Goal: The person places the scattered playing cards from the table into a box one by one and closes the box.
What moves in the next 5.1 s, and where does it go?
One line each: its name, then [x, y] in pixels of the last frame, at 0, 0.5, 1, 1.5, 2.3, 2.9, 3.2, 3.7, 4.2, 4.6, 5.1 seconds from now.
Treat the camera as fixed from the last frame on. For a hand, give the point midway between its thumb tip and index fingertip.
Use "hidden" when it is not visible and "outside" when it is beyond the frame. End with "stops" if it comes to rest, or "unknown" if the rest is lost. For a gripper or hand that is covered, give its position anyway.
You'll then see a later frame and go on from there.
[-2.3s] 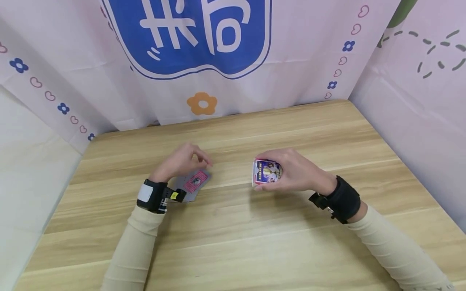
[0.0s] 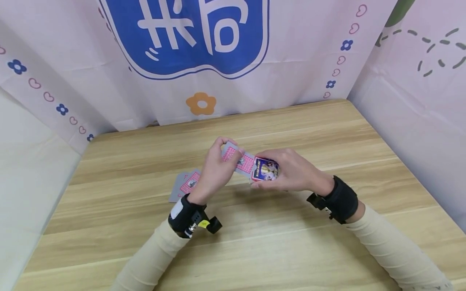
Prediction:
pink-backed playing card: [240, 160] [249, 160] [253, 161] [255, 162] [253, 168] hidden hidden hidden hidden hidden hidden
pink-backed playing card: [191, 183] [191, 183] [191, 183] [191, 183] [191, 183] [191, 183] [188, 186] [196, 190] [225, 170] [231, 165] [235, 161]
left hand: [234, 148] [234, 148] [237, 157] [244, 169] [247, 172] [208, 163] [192, 179] [195, 180] [222, 158] [228, 153] [230, 147]

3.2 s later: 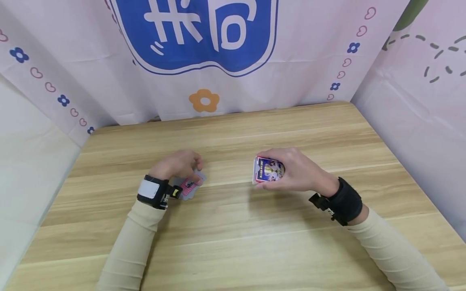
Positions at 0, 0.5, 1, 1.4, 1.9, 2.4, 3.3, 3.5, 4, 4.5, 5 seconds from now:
pink-backed playing card: [191, 184] [200, 188] [233, 169] [239, 165] [243, 161] [250, 161] [256, 165] [258, 164] [259, 166] [256, 170] hidden
left hand: [194, 177] [198, 177] [226, 157] [232, 151] [235, 146] [239, 146] [249, 162] [248, 164] [247, 170] [250, 173] [234, 164]

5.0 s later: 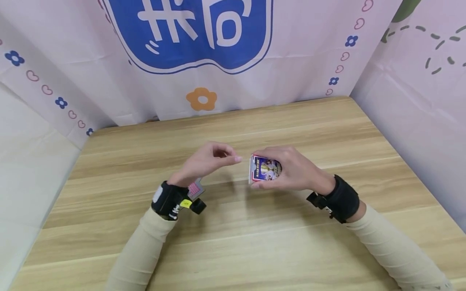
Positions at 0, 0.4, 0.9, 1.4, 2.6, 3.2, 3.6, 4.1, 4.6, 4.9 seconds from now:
pink-backed playing card: [194, 189] [187, 193] [203, 199] [229, 168] [238, 160] [246, 160] [248, 165] [252, 162] [253, 166] [253, 168]
left hand: [232, 162] [194, 182] [198, 186] [220, 155] [229, 150] [234, 148] [241, 154] [237, 156] [242, 167] [242, 169]

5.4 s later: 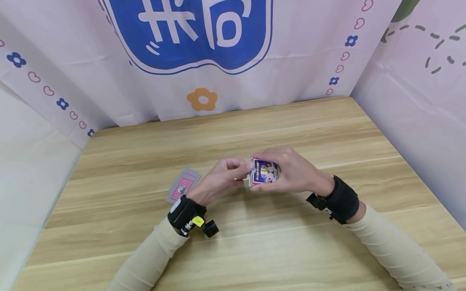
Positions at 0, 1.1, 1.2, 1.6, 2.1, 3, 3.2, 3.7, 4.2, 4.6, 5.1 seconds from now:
pink-backed playing card: [183, 188] [183, 188] [185, 188] [193, 188] [219, 187] [236, 168] [235, 163] [245, 162] [247, 166] [255, 161] [256, 162]
left hand: [244, 173] [187, 180] [185, 182] [193, 182] [217, 182] [231, 154] [229, 148] [233, 148] [243, 157] [236, 157] [241, 165]
right hand: [248, 174] [248, 173] [248, 174] [248, 173] [248, 174] [248, 175] [247, 176] [248, 173] [245, 175] [252, 165] [251, 165]

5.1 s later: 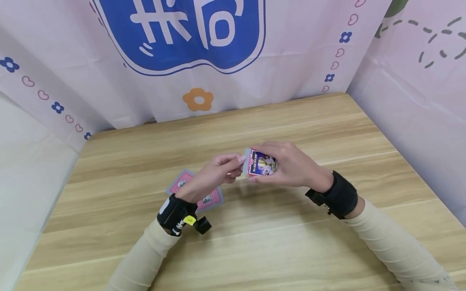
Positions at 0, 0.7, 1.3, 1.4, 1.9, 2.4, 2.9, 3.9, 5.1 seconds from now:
purple illustrated card box: [263, 164] [260, 170] [260, 170] [261, 168] [260, 170] [260, 170] [259, 173] [259, 170] [262, 165]
pink-backed playing card: [208, 199] [208, 199] [208, 199] [208, 199] [206, 200] [217, 184] [222, 167] [233, 162] [244, 163]
left hand: [236, 165] [234, 172] [230, 170] [226, 173] [210, 196] [222, 179] [218, 154] [221, 147] [230, 157]
right hand: [246, 164] [243, 171] [243, 171] [243, 170] [242, 172] [242, 172] [241, 175] [240, 172] [244, 167]

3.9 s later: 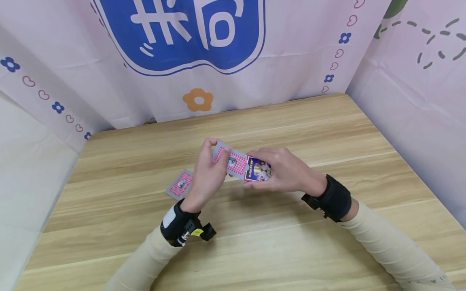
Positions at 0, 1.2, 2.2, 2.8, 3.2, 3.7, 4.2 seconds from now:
pink-backed playing card: [232, 161] [244, 162] [244, 169] hidden hidden hidden hidden
pink-backed playing card: [181, 184] [181, 184] [181, 184] [181, 184] [181, 184] [172, 198] [176, 207]
left hand: [221, 146] [230, 157] [240, 171] [239, 173] [209, 170] [184, 185] [172, 196]

